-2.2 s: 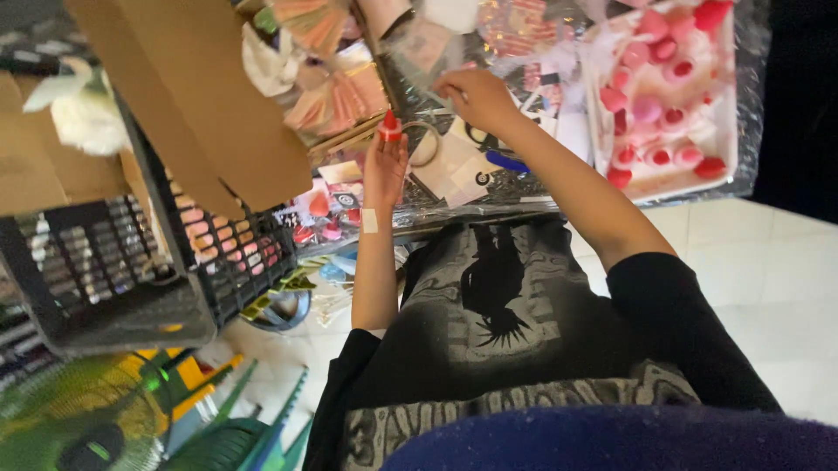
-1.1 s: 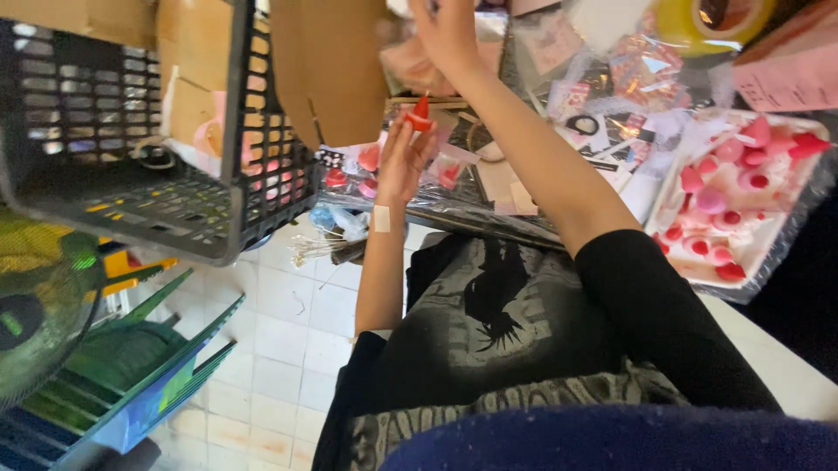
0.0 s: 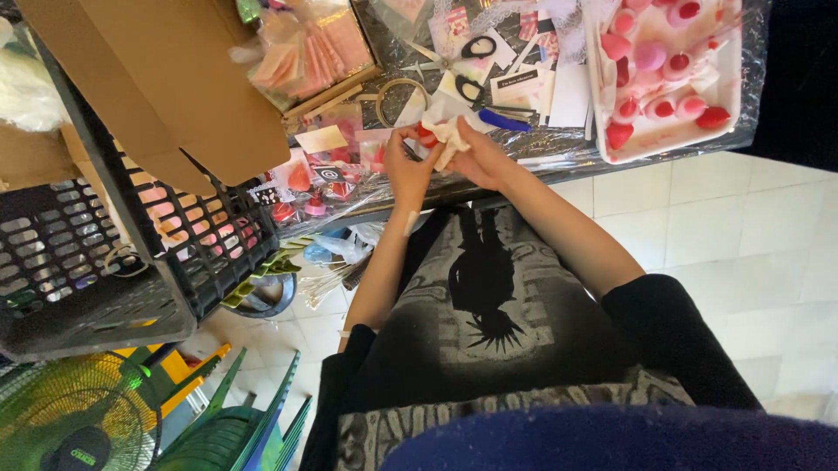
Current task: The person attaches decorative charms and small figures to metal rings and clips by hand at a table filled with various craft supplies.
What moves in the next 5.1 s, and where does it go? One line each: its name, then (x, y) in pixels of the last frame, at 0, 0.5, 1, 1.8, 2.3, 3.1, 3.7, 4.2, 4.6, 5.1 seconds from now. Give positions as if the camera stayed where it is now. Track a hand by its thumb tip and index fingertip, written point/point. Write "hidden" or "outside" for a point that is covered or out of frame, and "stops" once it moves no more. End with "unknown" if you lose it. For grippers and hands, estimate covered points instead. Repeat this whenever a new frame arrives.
crumpled white tissue: (449, 139) (450, 137) (448, 127) (414, 136) (428, 137) (437, 141) (449, 122) (449, 128) (451, 103) (433, 126)
blue stapler: (505, 119) (505, 119) (505, 119) (505, 119) (505, 119) (505, 119) (505, 119) (505, 119) (498, 103) (504, 110)
left hand: (443, 144)/(417, 135) (445, 149)/(422, 131) (446, 138)/(413, 127) (436, 146)/(402, 123) (437, 146)/(425, 129) (423, 131)/(414, 118) (451, 149)/(436, 122) (435, 139)/(426, 112) (418, 127)/(411, 106) (438, 146)/(428, 118)
right hand: (455, 126)/(435, 125) (456, 122)/(444, 119) (457, 110)/(435, 117) (423, 127)/(413, 126) (435, 138)/(430, 130) (438, 130)/(430, 124) (443, 114)/(435, 114) (441, 126)/(437, 115) (460, 92)/(454, 90) (434, 112)/(428, 110)

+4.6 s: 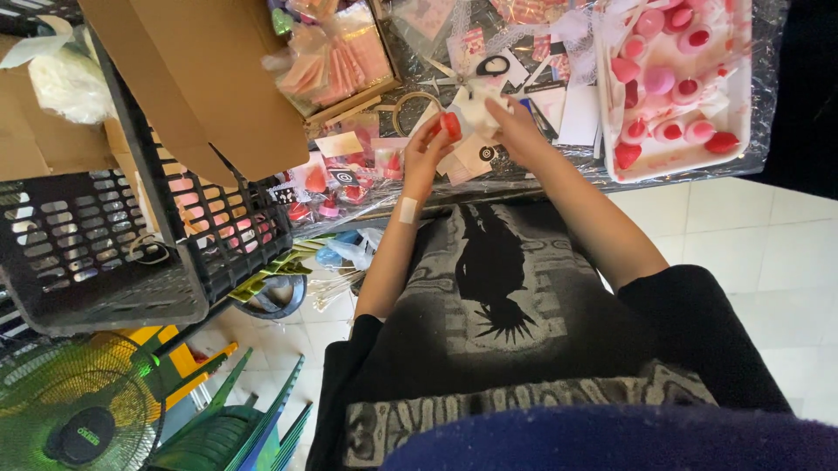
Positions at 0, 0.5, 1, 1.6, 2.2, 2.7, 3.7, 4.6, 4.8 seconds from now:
small red strawberry-shaped charm: (449, 127) (448, 138) (448, 136) (420, 117) (443, 127) (462, 137) (452, 120) stops
crumpled white tissue: (479, 111) (465, 129) (461, 116) (507, 76) (469, 114) (487, 131) (483, 124) (477, 112) (480, 116)
left hand: (446, 132)/(440, 111) (465, 151)/(457, 123) (460, 142)/(447, 119) (431, 120)/(403, 95) (457, 141)/(443, 103) (469, 142)/(465, 113) (462, 131)/(450, 104) stops
right hand: (489, 101)/(482, 98) (463, 118)/(456, 117) (456, 115)/(447, 118) (512, 65)/(502, 58) (461, 117)/(460, 111) (478, 112)/(463, 136) (471, 113)/(454, 111) (466, 113)/(454, 117) (466, 118)/(450, 119)

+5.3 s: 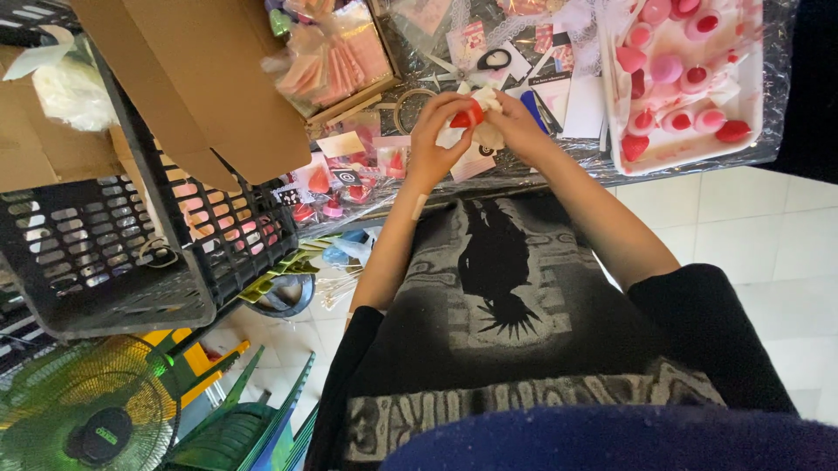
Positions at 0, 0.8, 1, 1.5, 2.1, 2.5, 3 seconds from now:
small red strawberry-shaped charm: (466, 116) (469, 123) (466, 127) (475, 128) (460, 110) (489, 106) (486, 104)
crumpled white tissue: (486, 115) (486, 145) (488, 145) (513, 113) (524, 83) (668, 39) (668, 39)
left hand: (470, 128)/(467, 103) (477, 137)/(454, 91) (473, 142)/(454, 100) (485, 140)/(461, 101) (460, 119)/(459, 100) (494, 118)/(493, 98) (482, 117)/(489, 85)
right hand: (485, 113)/(470, 98) (481, 105)/(465, 108) (479, 108)/(466, 109) (485, 110)/(483, 103) (493, 94)/(482, 79) (728, 53)/(731, 51) (746, 56)/(744, 54)

